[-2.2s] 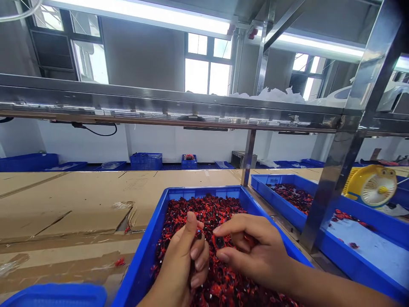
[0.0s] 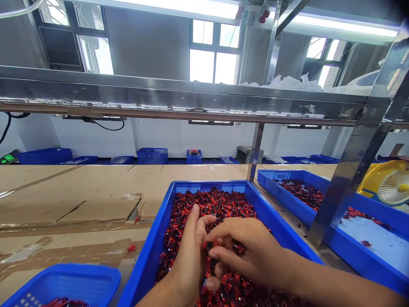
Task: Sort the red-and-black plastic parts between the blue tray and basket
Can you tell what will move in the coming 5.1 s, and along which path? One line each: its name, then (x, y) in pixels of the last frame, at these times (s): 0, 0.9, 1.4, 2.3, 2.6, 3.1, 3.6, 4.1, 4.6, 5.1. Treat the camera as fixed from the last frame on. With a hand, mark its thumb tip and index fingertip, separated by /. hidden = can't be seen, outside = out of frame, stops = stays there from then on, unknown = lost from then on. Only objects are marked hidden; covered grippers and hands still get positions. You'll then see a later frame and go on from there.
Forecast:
handful of red-and-black plastic parts: (211, 247) (213, 238) (214, 234) (206, 239) (207, 230) (222, 215) (234, 219) (227, 239) (230, 231) (230, 246)
left hand: (202, 209)/(219, 220) (212, 217)/(218, 212) (212, 215)/(224, 221) (185, 207)/(202, 209) (202, 233)/(199, 206) (212, 213)/(216, 209) (213, 211)/(221, 212) (230, 220)/(225, 217) (214, 218)/(215, 202) (231, 237)/(239, 236)
right hand: (214, 254)/(208, 244) (217, 242)/(208, 229) (216, 240)/(213, 233) (216, 249)/(211, 248) (218, 250)/(207, 242) (225, 198)/(232, 223) (226, 203)/(230, 221) (217, 210)/(213, 234) (218, 209)/(217, 225) (215, 215)/(215, 243)

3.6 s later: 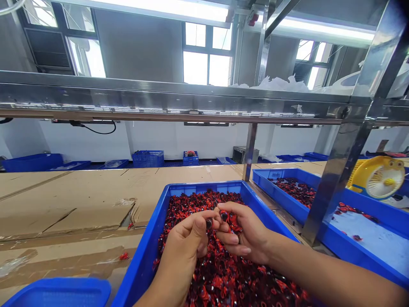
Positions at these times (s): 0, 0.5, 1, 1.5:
handful of red-and-black plastic parts: (226, 222) (220, 243) (223, 234) (222, 250)
left hand: (204, 214)/(214, 215) (221, 223)/(217, 220) (206, 222)/(207, 205) (222, 241)/(229, 239)
right hand: (219, 205)/(222, 224) (210, 213)/(206, 238) (211, 211)/(210, 228) (208, 218)/(208, 247)

